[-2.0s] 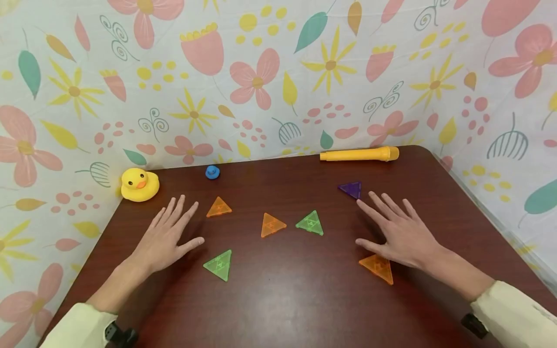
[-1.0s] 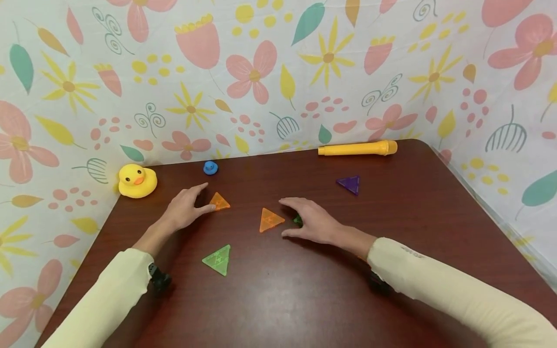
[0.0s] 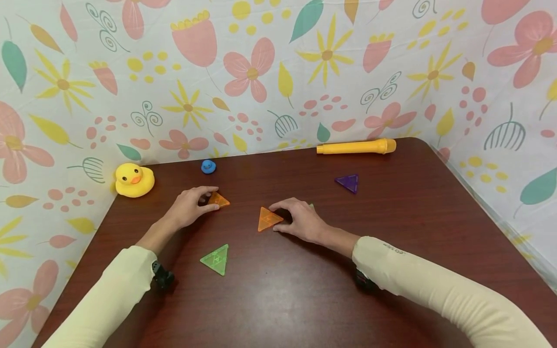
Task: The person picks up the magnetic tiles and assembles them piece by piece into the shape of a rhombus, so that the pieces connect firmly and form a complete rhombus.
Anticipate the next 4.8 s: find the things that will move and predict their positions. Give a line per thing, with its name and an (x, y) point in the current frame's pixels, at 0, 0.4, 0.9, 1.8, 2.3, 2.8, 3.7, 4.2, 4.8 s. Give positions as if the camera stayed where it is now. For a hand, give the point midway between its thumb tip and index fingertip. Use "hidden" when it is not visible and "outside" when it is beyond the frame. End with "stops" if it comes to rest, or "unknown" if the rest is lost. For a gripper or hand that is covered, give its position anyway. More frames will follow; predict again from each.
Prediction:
orange triangular magnetic tile: (219, 200) (219, 200) (219, 200) (219, 200) (218, 199) (215, 198) (216, 199) (231, 195) (253, 202)
left hand: (227, 198) (227, 198) (228, 198) (227, 197) (227, 197) (225, 196) (224, 196) (238, 192) (262, 199)

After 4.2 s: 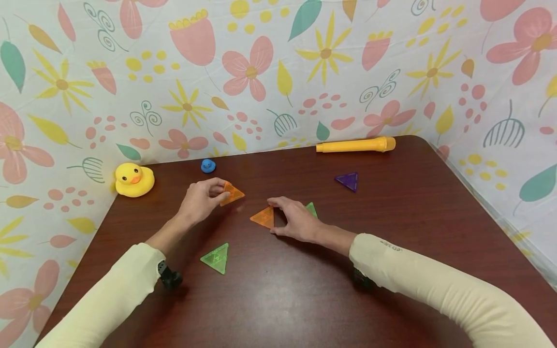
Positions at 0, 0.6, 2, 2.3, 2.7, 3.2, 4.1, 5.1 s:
orange triangular magnetic tile: (231, 194) (253, 201) (258, 204) (259, 204) (258, 203) (257, 202) (259, 204) (259, 206)
left hand: (238, 191) (262, 198) (267, 202) (268, 202) (266, 200) (264, 199) (266, 202) (266, 205)

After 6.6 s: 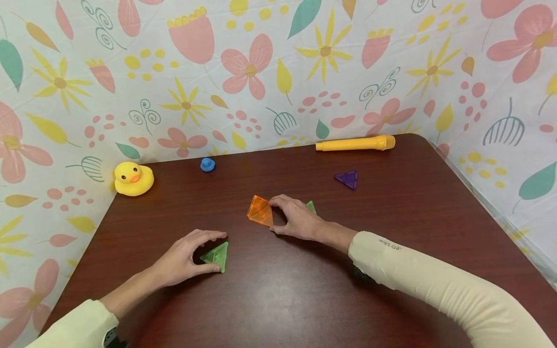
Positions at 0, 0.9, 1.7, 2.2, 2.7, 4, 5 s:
green triangular magnetic tile: (218, 255) (217, 256) (216, 255) (216, 254) (217, 255) (221, 251) (252, 216)
left hand: (233, 252) (234, 254) (233, 254) (230, 252) (228, 250) (227, 245) (258, 214)

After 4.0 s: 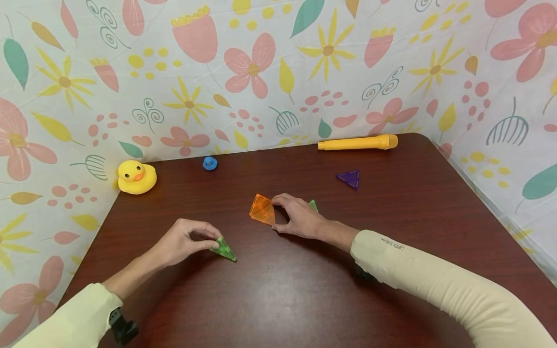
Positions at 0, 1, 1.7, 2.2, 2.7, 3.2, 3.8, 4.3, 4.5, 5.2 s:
green triangular magnetic tile: (224, 249) (255, 215) (262, 215) stops
left hand: (230, 244) (260, 212) (268, 212) (267, 214) (268, 211) (268, 207) (265, 209) stops

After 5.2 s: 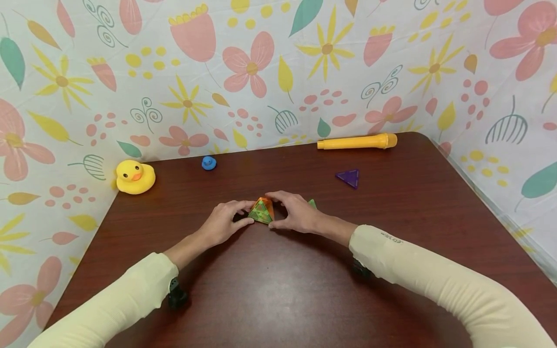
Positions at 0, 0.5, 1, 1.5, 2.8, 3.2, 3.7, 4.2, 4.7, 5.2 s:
left hand: (265, 213) (264, 203) (278, 186) (304, 190) (316, 214) (315, 218) stops
right hand: (276, 209) (290, 198) (314, 192) (319, 207) (324, 209) (324, 207) (332, 192) (357, 170) (360, 174) (359, 175)

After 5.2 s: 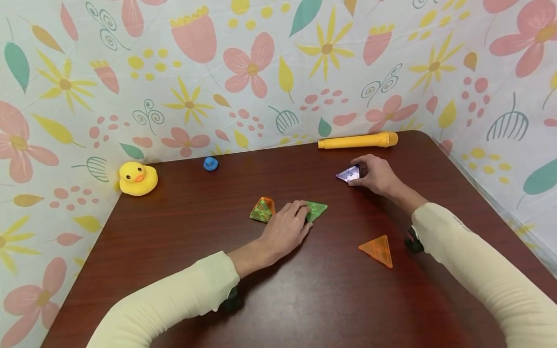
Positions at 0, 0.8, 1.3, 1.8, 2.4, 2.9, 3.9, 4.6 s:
purple triangular magnetic tile: (350, 174) (350, 175) (348, 176) (344, 179) (333, 182) (325, 188) (313, 194) (312, 195)
right hand: (360, 173) (360, 173) (358, 175) (356, 175) (346, 182) (336, 188) (323, 195) (322, 195)

